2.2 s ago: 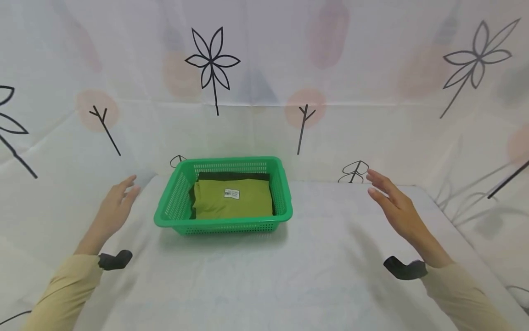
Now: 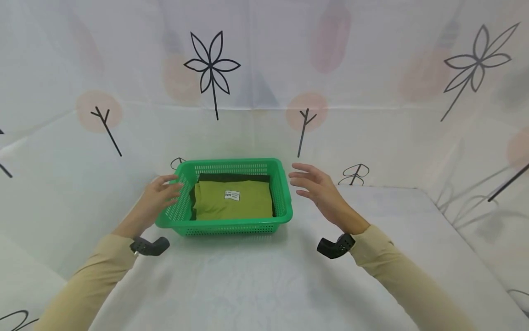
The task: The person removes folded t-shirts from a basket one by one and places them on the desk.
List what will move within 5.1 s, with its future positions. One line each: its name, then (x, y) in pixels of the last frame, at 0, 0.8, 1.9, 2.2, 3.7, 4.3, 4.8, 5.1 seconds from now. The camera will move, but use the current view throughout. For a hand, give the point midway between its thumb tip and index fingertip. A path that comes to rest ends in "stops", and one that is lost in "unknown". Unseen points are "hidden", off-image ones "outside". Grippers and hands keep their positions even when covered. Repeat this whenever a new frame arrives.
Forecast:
left hand: (185, 179) (197, 187) (206, 191) (207, 191) (214, 196) (216, 197) (216, 195) (214, 193)
right hand: (300, 172) (282, 176) (267, 183) (264, 183) (261, 191) (260, 194) (262, 194) (263, 191)

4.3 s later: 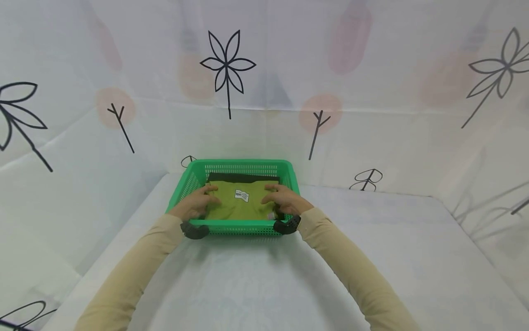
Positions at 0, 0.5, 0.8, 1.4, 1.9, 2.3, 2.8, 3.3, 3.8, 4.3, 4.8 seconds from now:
folded lime green t-shirt: (241, 201) (241, 199) (241, 198) (240, 195) (241, 191) (242, 186) (250, 181) (262, 180) (276, 178) (291, 177) (308, 176)
left hand: (226, 196) (226, 193) (224, 191) (222, 187) (222, 179) (221, 173) (226, 169) (237, 167) (251, 164) (264, 163) (279, 162)
right hand: (270, 195) (271, 194) (273, 191) (274, 185) (277, 179) (280, 173) (290, 170) (304, 170) (319, 168) (335, 167) (353, 167)

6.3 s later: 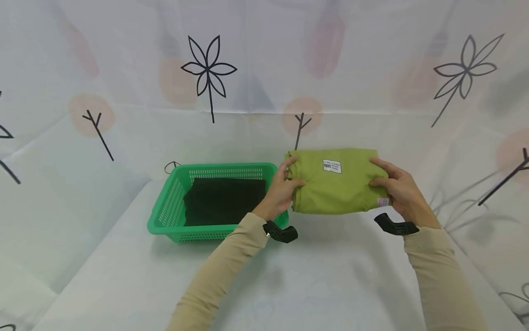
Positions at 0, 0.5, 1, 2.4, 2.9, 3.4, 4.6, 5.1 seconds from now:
folded lime green t-shirt: (337, 181) (346, 187) (347, 196) (338, 207) (337, 211) stops
left hand: (309, 169) (321, 175) (325, 185) (321, 195) (320, 201) (320, 204) (319, 208) (319, 211)
right hand: (377, 170) (384, 177) (385, 187) (372, 200) (372, 203) (374, 210) (379, 215) (381, 214)

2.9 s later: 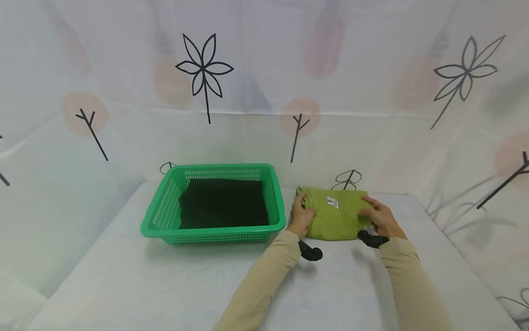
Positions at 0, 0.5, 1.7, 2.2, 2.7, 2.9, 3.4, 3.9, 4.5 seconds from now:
left hand: (318, 203) (317, 206) (316, 210) (316, 213) (323, 222) (326, 223) (329, 227) (309, 226) (279, 213)
right hand: (370, 205) (372, 213) (377, 218) (379, 216) (375, 213) (373, 214) (367, 214) (354, 214) (340, 209)

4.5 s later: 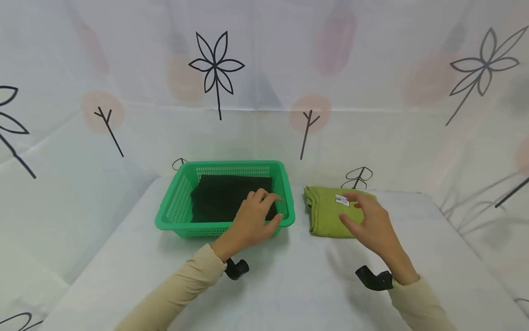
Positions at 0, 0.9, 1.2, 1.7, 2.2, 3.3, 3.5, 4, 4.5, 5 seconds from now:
left hand: (288, 208) (242, 196) (229, 189) (215, 177) (211, 175) (212, 175) (213, 177) (212, 181) (211, 186) (212, 188)
right hand: (350, 206) (327, 195) (315, 188) (297, 180) (282, 174) (268, 176) (266, 178) (263, 182) (263, 187) (264, 189)

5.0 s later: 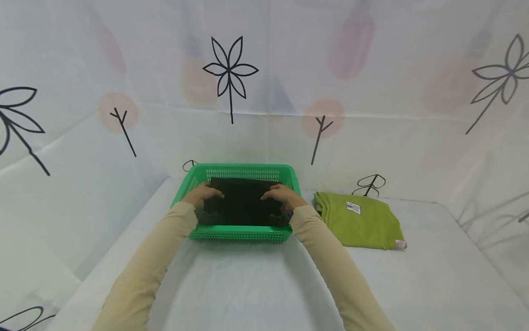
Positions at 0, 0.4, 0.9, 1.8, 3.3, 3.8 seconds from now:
folded black t-shirt: (242, 202) (242, 202) (242, 202) (242, 202) (247, 189) (257, 184)
left hand: (222, 190) (222, 190) (223, 191) (222, 190) (222, 170) (228, 165)
right hand: (274, 193) (272, 195) (272, 195) (272, 196) (282, 172) (297, 167)

